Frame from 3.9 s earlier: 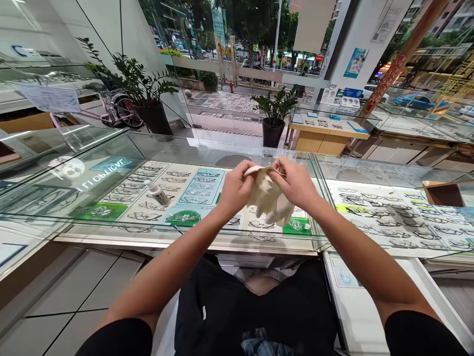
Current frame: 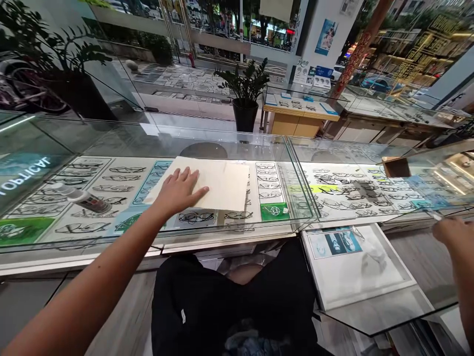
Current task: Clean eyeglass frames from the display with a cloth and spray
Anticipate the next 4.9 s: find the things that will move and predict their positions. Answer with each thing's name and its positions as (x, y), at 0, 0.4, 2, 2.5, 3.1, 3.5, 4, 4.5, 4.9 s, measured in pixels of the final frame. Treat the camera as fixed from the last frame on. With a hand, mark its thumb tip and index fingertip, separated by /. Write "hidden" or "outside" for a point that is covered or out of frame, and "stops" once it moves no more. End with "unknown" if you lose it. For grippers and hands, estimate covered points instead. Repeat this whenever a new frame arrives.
cream cleaning cloth: (204, 183) (202, 184) (186, 188) stops
thin metal eyeglasses: (433, 218) (344, 172) (330, 169) (330, 169) hidden hidden hidden hidden hidden
thin metal eyeglasses: hidden hidden (338, 177) (338, 191) (339, 200) (361, 226) (379, 167) (332, 156) (322, 168)
left hand: (207, 188)/(198, 172) (198, 190)/(183, 174) (249, 211)/(243, 183) (247, 210)/(245, 182) (251, 212)/(242, 184) (252, 213)/(242, 185) (251, 212)/(241, 187) stops
right hand: (425, 215)/(430, 211) (346, 172)/(347, 172) unknown

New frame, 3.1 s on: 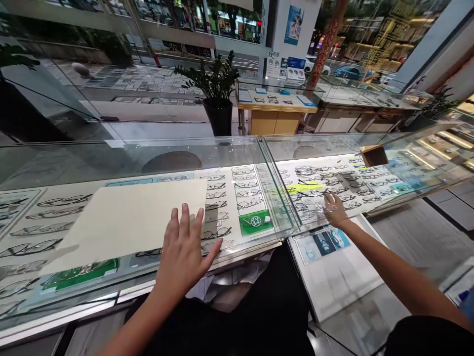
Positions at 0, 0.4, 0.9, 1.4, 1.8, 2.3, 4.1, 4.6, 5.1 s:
thin metal eyeglasses: (324, 198) (348, 223) (358, 161) (311, 153) (303, 167) stops
thin metal eyeglasses: hidden hidden hidden hidden hidden hidden hidden (333, 216) (370, 200)
left hand: (219, 238)/(203, 207) (219, 241)/(202, 208) (219, 240)/(203, 210) (217, 238)/(202, 210) (217, 238)/(203, 212) (217, 239)/(206, 216) (212, 240)/(210, 215) (218, 241)/(200, 210) (219, 241)/(203, 212)
right hand: (324, 209)/(323, 197) (353, 232)/(349, 223) (371, 169)/(369, 168) (312, 159)/(314, 153) (303, 165)/(303, 165) (299, 205)/(303, 209) unknown

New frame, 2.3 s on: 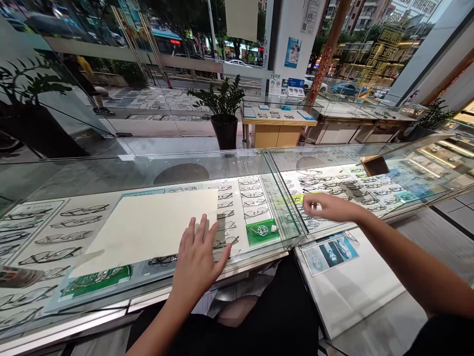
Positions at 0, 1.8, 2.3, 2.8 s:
thin metal eyeglasses: hidden hidden (338, 225) (373, 207)

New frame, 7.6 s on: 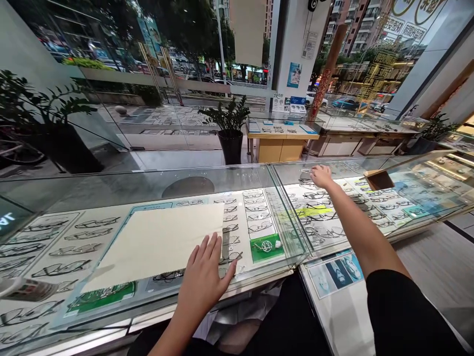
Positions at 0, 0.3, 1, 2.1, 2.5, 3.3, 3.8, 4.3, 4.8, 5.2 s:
round silver wire eyeglasses: hidden hidden hidden hidden (332, 268) (286, 241) stops
thick black eyeglasses: hidden hidden hidden hidden hidden hidden (316, 240) (310, 232) (335, 284) (301, 233)
right hand: (311, 173)/(309, 173) (307, 177)/(305, 179) (339, 294)/(354, 306) unknown

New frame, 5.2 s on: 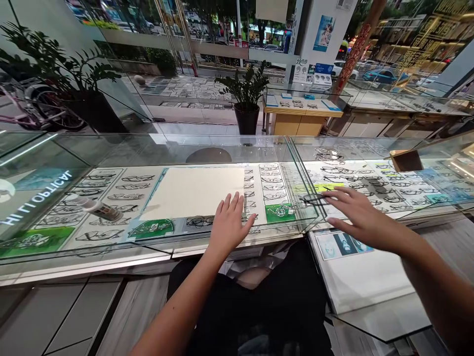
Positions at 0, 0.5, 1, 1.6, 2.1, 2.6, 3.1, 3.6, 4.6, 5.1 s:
thick black eyeglasses: (315, 199) (289, 190) stops
slim black eyeglasses: hidden hidden hidden hidden hidden (349, 251) (290, 176) (285, 179) stops
left hand: (254, 214)/(244, 197) (254, 214)/(245, 197) (254, 214)/(244, 197) (253, 213)/(244, 196) (253, 214)/(244, 197) (253, 215)/(245, 198) (254, 215)/(243, 208) stops
right hand: (329, 219)/(320, 203) (290, 202)/(291, 197) (308, 229)/(308, 233) unknown

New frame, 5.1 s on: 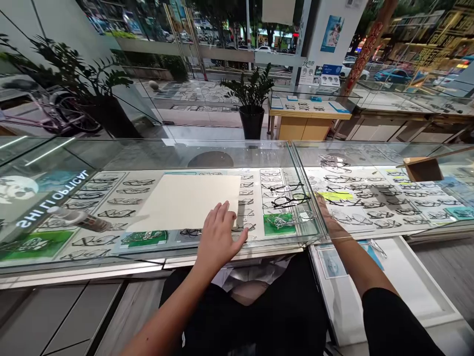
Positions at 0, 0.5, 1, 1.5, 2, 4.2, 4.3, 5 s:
dark thin-rimmed eyeglasses: hidden (331, 217) (377, 266) (285, 174) (283, 179) stops
light thin-rimmed eyeglasses: hidden hidden hidden hidden hidden (342, 236) (342, 236) (321, 196)

